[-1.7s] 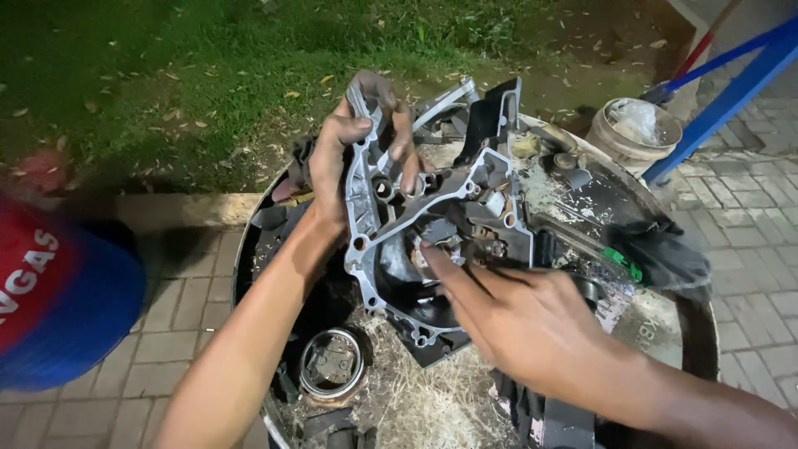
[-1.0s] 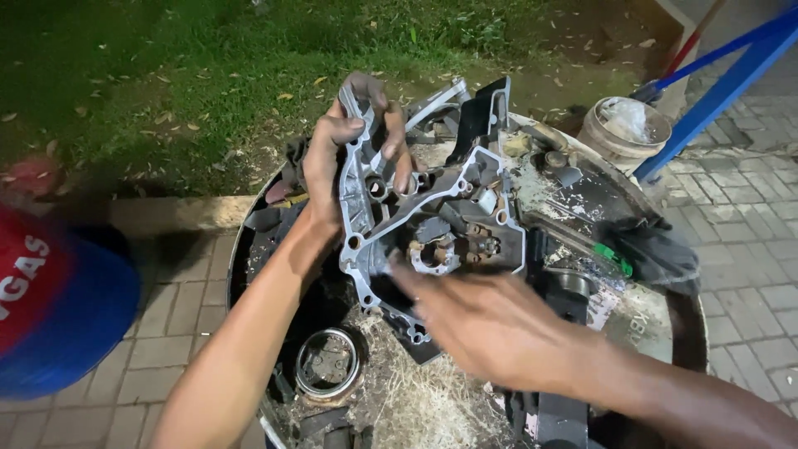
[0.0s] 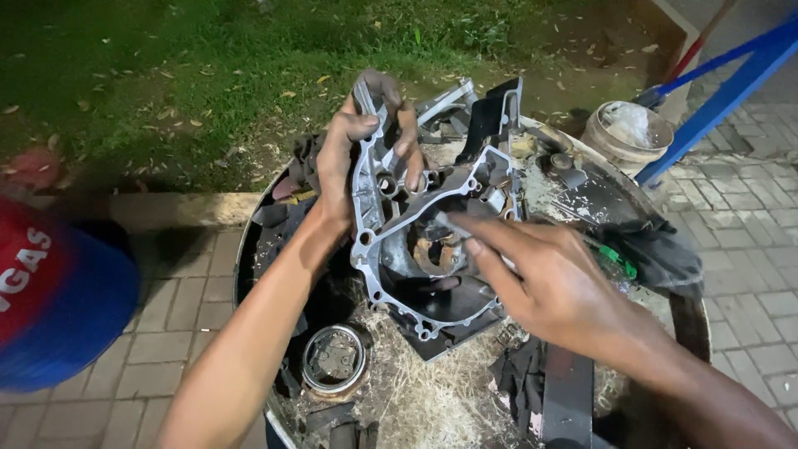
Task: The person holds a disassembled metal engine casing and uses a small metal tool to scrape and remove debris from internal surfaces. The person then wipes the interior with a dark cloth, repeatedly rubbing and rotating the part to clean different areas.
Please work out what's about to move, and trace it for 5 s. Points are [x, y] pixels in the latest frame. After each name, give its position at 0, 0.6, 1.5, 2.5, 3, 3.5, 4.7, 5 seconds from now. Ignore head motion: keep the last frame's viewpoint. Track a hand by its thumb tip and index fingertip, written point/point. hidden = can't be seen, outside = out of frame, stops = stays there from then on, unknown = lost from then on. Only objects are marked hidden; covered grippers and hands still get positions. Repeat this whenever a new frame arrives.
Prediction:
gray metal engine casing: [426, 228] [426, 231] [428, 228] [435, 231] [463, 253] [455, 242] stops
thin silver scraping tool: [480, 243] [466, 242] [504, 250] [599, 215] [568, 226] [544, 236] [500, 251] [505, 239]
left hand: [375, 124]/[388, 113] [374, 123]/[390, 114] [378, 127]/[389, 108] [370, 126]/[390, 111] [385, 135]/[417, 162] [426, 147]/[432, 161] [403, 147]/[404, 139] [405, 149]/[398, 134]
right hand: [472, 248]/[447, 213] [469, 245]/[440, 217] [479, 248]/[442, 221] [690, 125]/[598, 180] [639, 126]/[560, 173] [555, 176]/[527, 204] [507, 219]/[504, 203] [527, 242]/[517, 222]

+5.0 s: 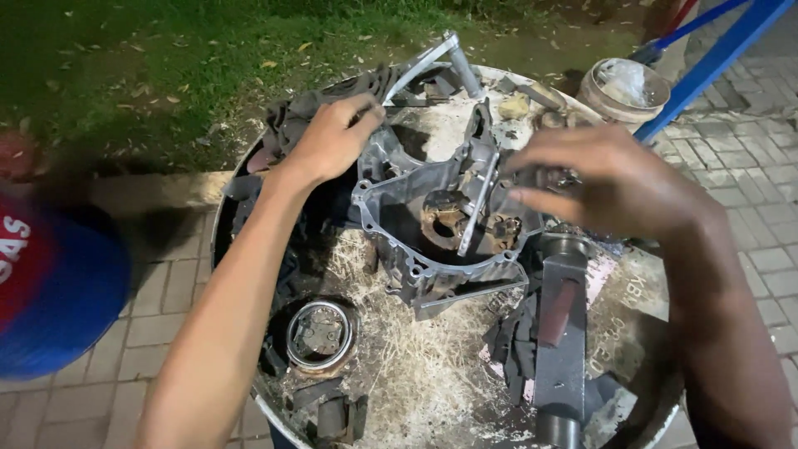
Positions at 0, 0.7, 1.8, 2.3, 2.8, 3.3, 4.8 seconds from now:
gray metal engine casing: [443, 215] [440, 219] [424, 224] [439, 243] [436, 239] [435, 242] [446, 245]
folded reddish-brown abrasive cloth: [556, 312] hidden [442, 262] [514, 299] [462, 333] [443, 334] [447, 339]
left hand: [382, 110]/[376, 95] [384, 112]/[379, 104] [396, 130]/[389, 159] [395, 129]/[355, 150] [398, 142]/[403, 154] [395, 142]/[402, 151] [397, 138]/[397, 140]
right hand: [512, 204]/[502, 183] [596, 356]/[558, 326] [427, 291]/[425, 298] [520, 323]/[495, 320] [462, 359]/[452, 344] [439, 358]/[418, 334] [467, 358]/[404, 335]

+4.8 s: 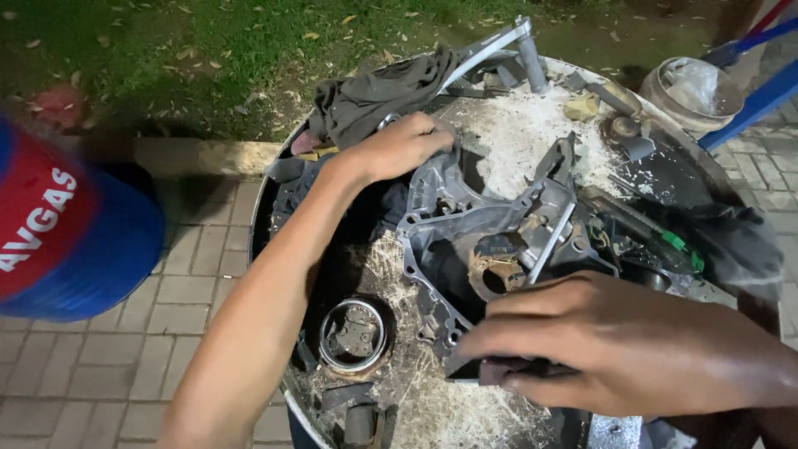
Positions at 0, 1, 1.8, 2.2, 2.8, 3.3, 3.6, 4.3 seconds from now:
folded reddish-brown abrasive cloth: [501, 370] [470, 364] [458, 373] [473, 378] [470, 372] [496, 380] [551, 319] [517, 344]
left hand: [455, 134]/[451, 134] [455, 136]/[457, 150] [456, 137]/[449, 169] [455, 135]/[447, 132] [455, 135]/[447, 131] [453, 136]/[454, 135] stops
right hand: [520, 393]/[452, 357] [484, 386]/[439, 358] [458, 388]/[445, 377] [467, 391]/[460, 383] [463, 385]/[451, 373] [487, 365]/[459, 342] [556, 322]/[518, 311] [517, 388]/[479, 344]

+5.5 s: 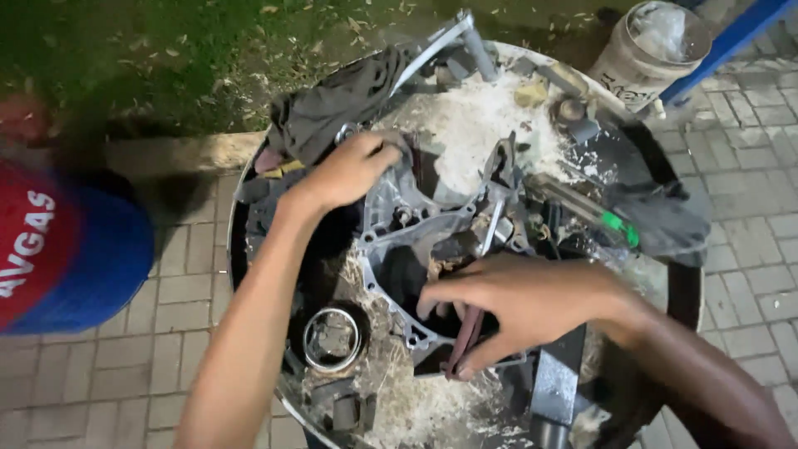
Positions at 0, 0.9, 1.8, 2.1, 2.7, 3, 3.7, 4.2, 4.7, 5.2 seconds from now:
gray metal engine casing: [446, 246] [423, 171] [419, 207] [424, 209] [428, 211] [419, 206] [425, 214] stops
folded reddish-brown abrasive cloth: [465, 337] [429, 240] [435, 272] [442, 285] [421, 280] [446, 234] [434, 282] [427, 280] [413, 279] [428, 277]
left hand: [397, 149]/[415, 150] [381, 78]/[385, 95] [367, 115]/[380, 126] [380, 107]/[377, 109] [405, 116]/[382, 118] [404, 125]/[391, 132] [400, 133]/[389, 133] stops
right hand: [465, 376]/[413, 306] [421, 279]/[405, 236] [423, 314]/[395, 257] [433, 319]/[400, 258] [407, 302]/[385, 259] [428, 256]/[405, 231] [431, 311]/[408, 303] [416, 306]/[394, 284] [397, 306]/[372, 280] [409, 307]/[382, 284]

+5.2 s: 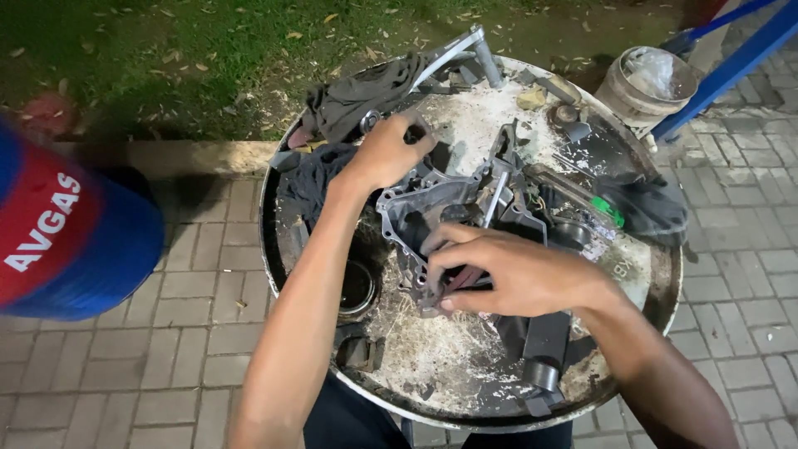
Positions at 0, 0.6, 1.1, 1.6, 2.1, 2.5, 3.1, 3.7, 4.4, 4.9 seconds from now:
folded reddish-brown abrasive cloth: [459, 282] [443, 288] [485, 269] [484, 280] [460, 292] [454, 292] [453, 292] [453, 295] [424, 294] [424, 296]
left hand: [433, 137]/[426, 136] [430, 136]/[427, 134] [434, 134]/[426, 133] [435, 134]/[428, 133] [433, 139]/[426, 137] [437, 139]/[424, 117] [437, 143]/[420, 114] [436, 139]/[423, 118] [440, 139]/[423, 107] [441, 139]/[424, 107]
right hand: [440, 310]/[414, 283] [431, 313]/[404, 286] [489, 274]/[465, 259] [488, 296]/[453, 274] [460, 311]/[441, 298] [450, 311]/[449, 299] [453, 310]/[448, 298] [454, 314]/[456, 307] [424, 312]/[427, 311] [425, 310]/[428, 307]

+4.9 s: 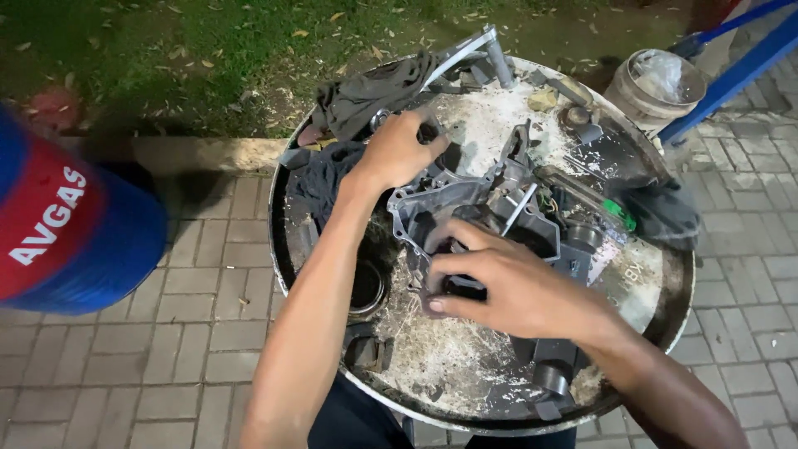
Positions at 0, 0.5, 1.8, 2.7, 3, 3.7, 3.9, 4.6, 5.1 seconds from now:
gray metal engine casing: [471, 212] [467, 214] [467, 220] [466, 213] [465, 219] [465, 220] [464, 219] [464, 220] [473, 241]
folded reddish-brown abrasive cloth: [435, 297] [438, 295] [508, 296] [467, 271] [486, 260] [487, 281] [483, 283] [487, 267] [499, 242]
left hand: [452, 138]/[435, 106] [450, 139]/[430, 110] [451, 139]/[433, 113] [455, 134]/[442, 131] [447, 137]/[436, 131] [451, 141]/[441, 139] [451, 148]/[443, 148] [450, 149]/[441, 149] [511, 241]/[521, 204]
right hand: [436, 311]/[439, 308] [441, 312]/[443, 307] [494, 311]/[499, 301] [455, 294]/[446, 264] [480, 263]/[465, 258] [482, 280]/[458, 280] [483, 283]/[448, 274] [486, 267]/[446, 253] [502, 231]/[465, 225]

